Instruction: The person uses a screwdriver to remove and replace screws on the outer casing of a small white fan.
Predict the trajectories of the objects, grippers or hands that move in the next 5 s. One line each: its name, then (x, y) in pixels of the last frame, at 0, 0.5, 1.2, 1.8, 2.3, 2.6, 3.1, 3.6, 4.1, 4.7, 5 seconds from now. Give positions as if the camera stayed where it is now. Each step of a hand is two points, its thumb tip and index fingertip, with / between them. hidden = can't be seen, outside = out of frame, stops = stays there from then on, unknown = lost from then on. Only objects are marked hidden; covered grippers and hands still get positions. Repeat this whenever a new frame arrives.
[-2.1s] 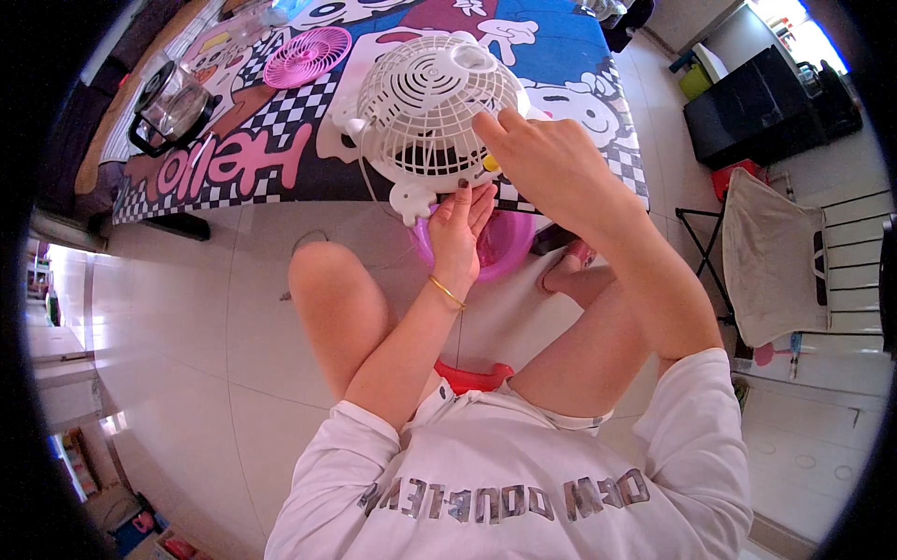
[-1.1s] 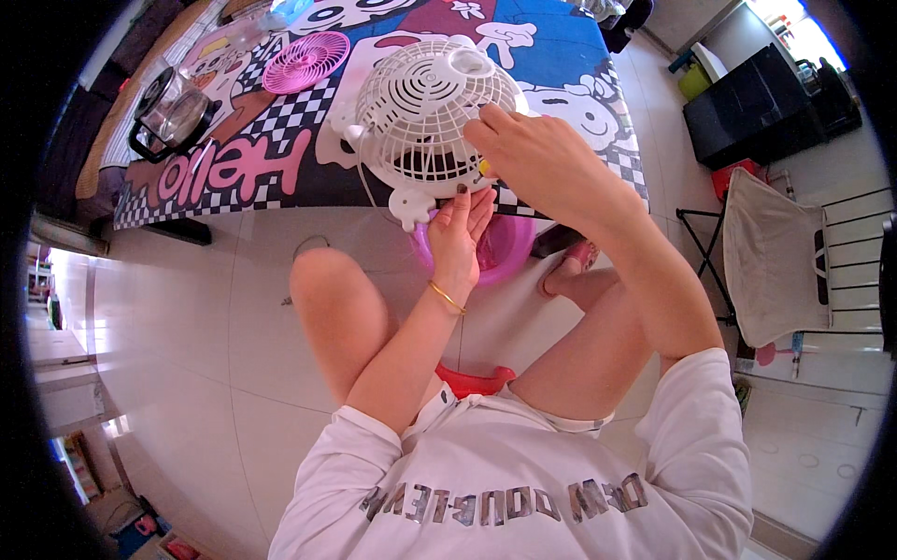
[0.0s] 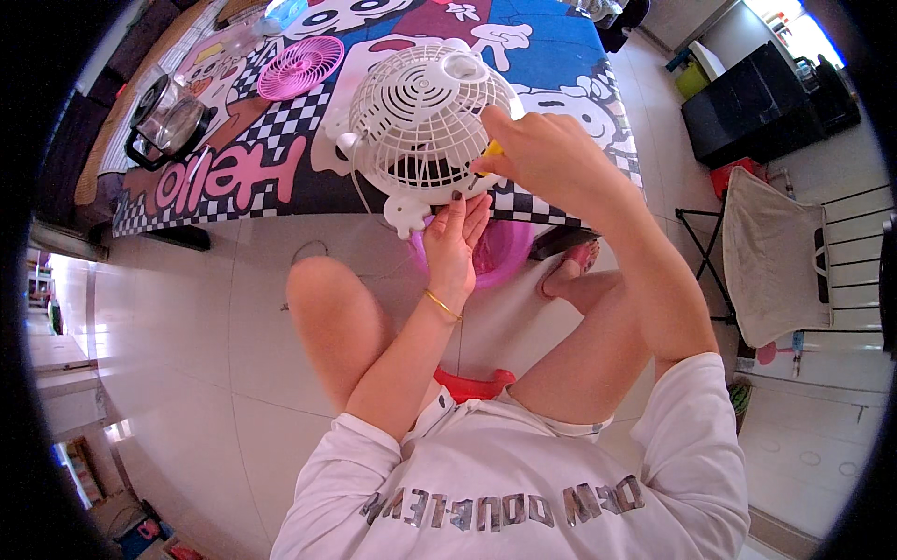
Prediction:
yellow-handled screwdriver: (492, 151) (475, 180) (473, 173) (477, 172) (471, 179) (475, 175) (483, 176) (490, 178) hidden hidden hidden
right hand: (485, 164)/(501, 133) (492, 175)/(477, 152) (481, 171)/(480, 142) (491, 158)/(470, 130) (479, 173)/(472, 141) (492, 179)/(476, 153) (487, 182)/(460, 159) (495, 169)/(502, 149) (494, 162)/(498, 152) (494, 169)/(489, 158) (504, 175)/(506, 161)

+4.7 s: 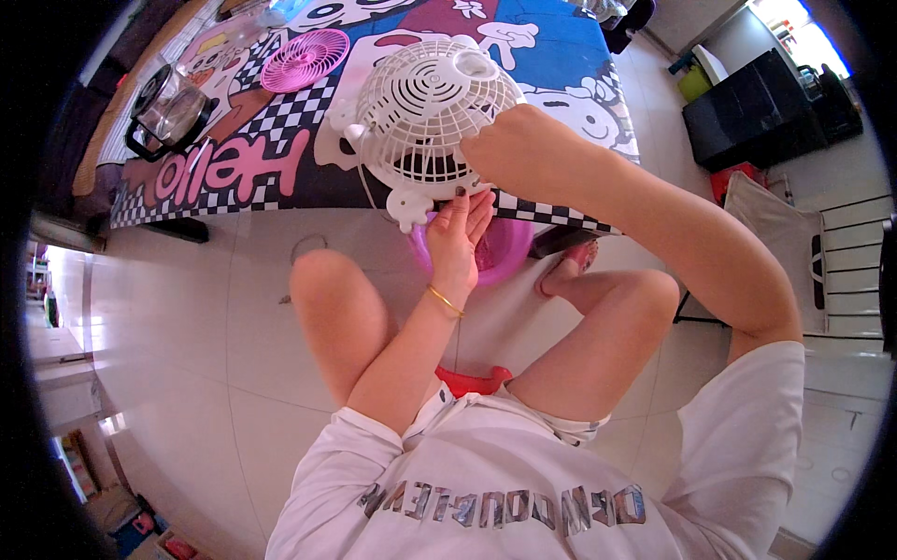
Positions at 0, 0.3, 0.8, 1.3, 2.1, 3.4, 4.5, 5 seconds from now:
yellow-handled screwdriver: hidden hidden hidden hidden hidden hidden (491, 170) (482, 145)
right hand: (498, 168)/(494, 157) (509, 174)/(510, 160) (495, 166)/(486, 157) (482, 184)/(475, 170) (492, 183)/(481, 162) (491, 147)/(490, 135) (493, 163)/(512, 151) (501, 157)/(479, 146)

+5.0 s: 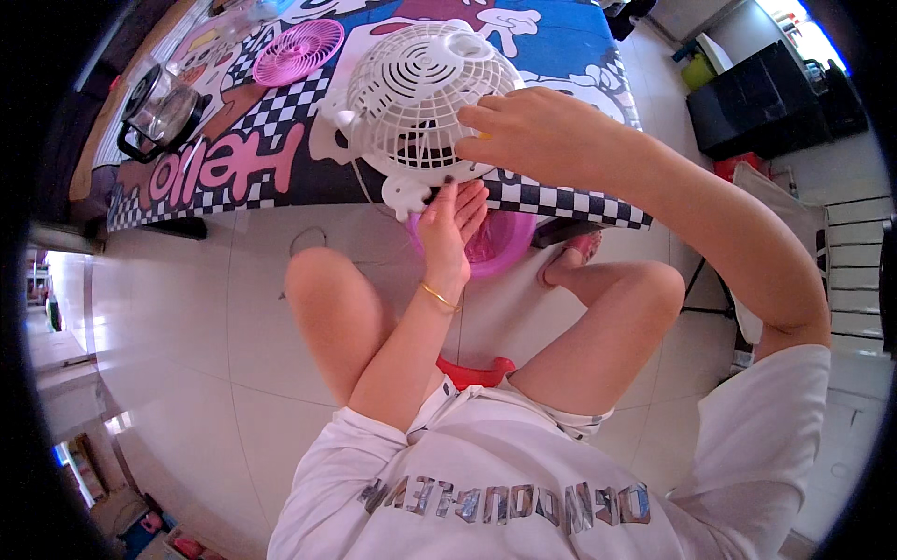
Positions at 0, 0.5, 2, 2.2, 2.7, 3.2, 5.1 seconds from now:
left hand: (454, 178)/(470, 177) (409, 191)/(429, 205) (407, 191)/(427, 202) (409, 191)/(430, 204) (410, 189)/(427, 204) (410, 190)/(430, 202) (430, 211)/(435, 209)
right hand: (504, 150)/(480, 139) (498, 166)/(490, 150) (480, 157)/(473, 132) (478, 163)/(455, 148) (488, 152)/(489, 122) (491, 158)/(495, 135) (769, 521)/(758, 534)

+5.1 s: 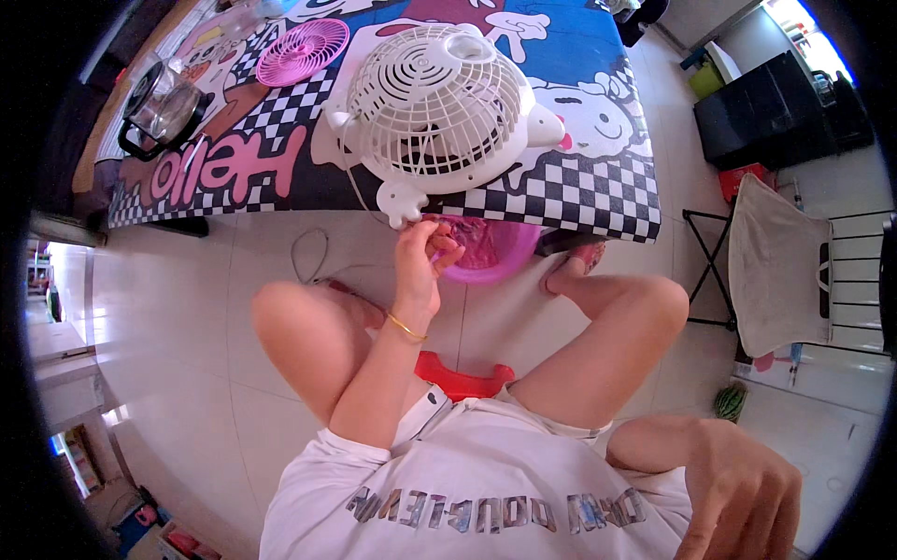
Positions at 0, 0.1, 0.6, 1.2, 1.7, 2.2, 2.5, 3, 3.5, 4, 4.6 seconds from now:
yellow-handled screwdriver: hidden (796, 477) (563, 190) (524, 177) (516, 171) (497, 171) (503, 153) (498, 162) (493, 145) (498, 142) (521, 149)
left hand: (432, 220)/(437, 218) (428, 214)/(441, 217) (445, 195)/(471, 191) (448, 197)/(471, 193) (450, 194)/(473, 193) (451, 190)/(474, 189) (453, 187)/(473, 184) (477, 215)/(470, 205) (510, 145)/(484, 133) (502, 146)/(506, 123) (518, 160)/(537, 145)
right hand: (757, 549)/outside (799, 466)/(794, 482) (566, 195)/(570, 175) (520, 192)/(521, 165) (513, 182)/(514, 160) (500, 186)/(501, 161) (487, 159)/(511, 149) (478, 167)/(491, 154) (481, 166)/(485, 147) (491, 154)/(487, 129) (500, 159)/(512, 145)

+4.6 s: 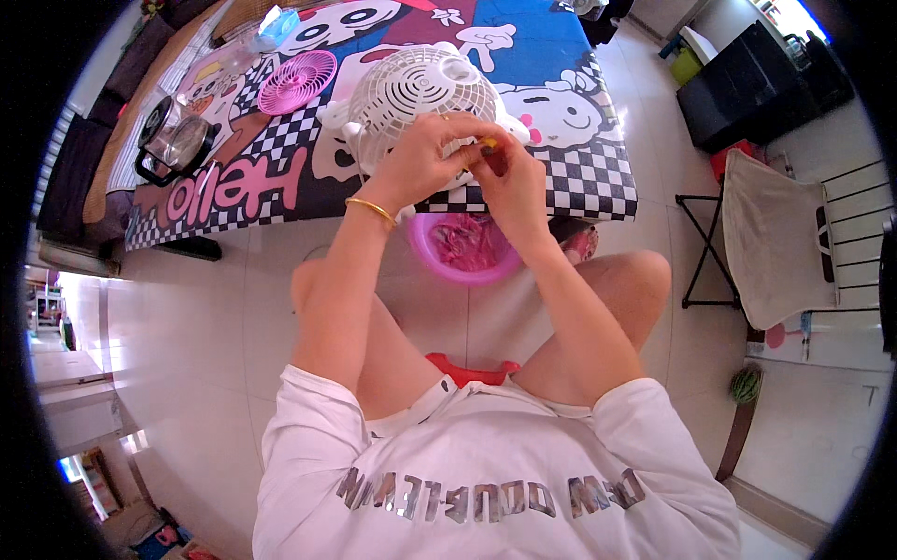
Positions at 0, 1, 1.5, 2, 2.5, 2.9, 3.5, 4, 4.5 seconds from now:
small white cat-shaped fan: (425, 112) (425, 112) (425, 112) (414, 116) (415, 112) (420, 109) (386, 71) (382, 82) (382, 85)
yellow-handled screwdriver: (486, 144) (472, 145) (523, 135) (491, 209) (467, 187) (480, 176) (437, 102) (374, 150) (531, 128)
left hand: (483, 153)/(498, 138) (465, 140)/(484, 130) (423, 174)/(420, 146) (411, 225)/(393, 187) (414, 210)/(380, 172) (409, 203)/(388, 169) (414, 192)/(373, 164) (416, 205)/(398, 192) (412, 201)/(385, 177)
right hand: (471, 155)/(481, 143) (463, 155)/(461, 147) (511, 134)/(512, 132) (478, 191)/(476, 204) (449, 165)/(453, 179) (456, 152)/(465, 165) (371, 114)/(403, 95) (349, 163)/(378, 136) (508, 127)/(523, 121)

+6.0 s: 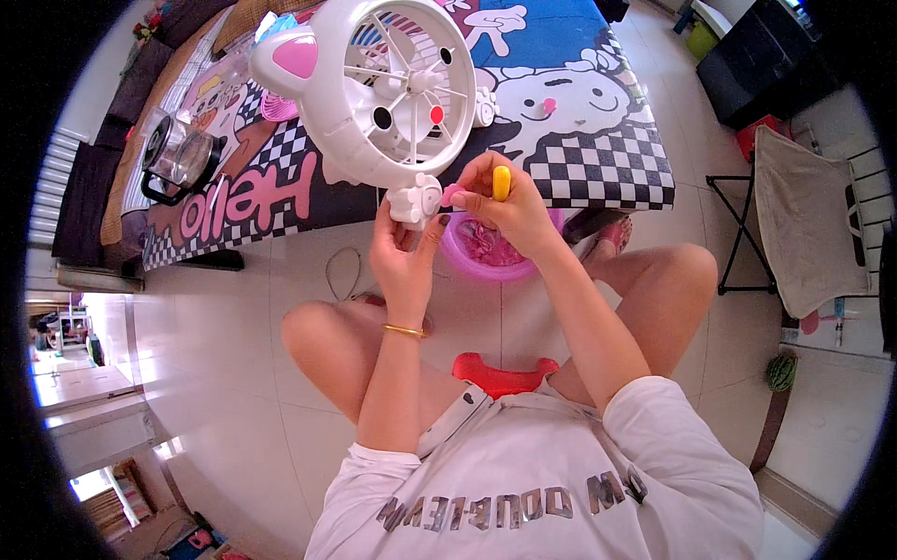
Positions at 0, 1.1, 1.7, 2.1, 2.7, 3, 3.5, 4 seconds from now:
yellow-handled screwdriver: (500, 185) (490, 191) (483, 189) (487, 187) (487, 187) (479, 199) (467, 237) (433, 201)
small pink plastic cap: (451, 195) (439, 202) (429, 202) (429, 201) (431, 196) (429, 197) (429, 197) hidden
right hand: (459, 190)/(460, 181) (450, 190)/(448, 186) (444, 192)/(449, 188) (444, 193)/(444, 182) (442, 192)/(447, 175) (444, 189)/(447, 187) (451, 230)/(447, 189) (401, 212)/(435, 153)

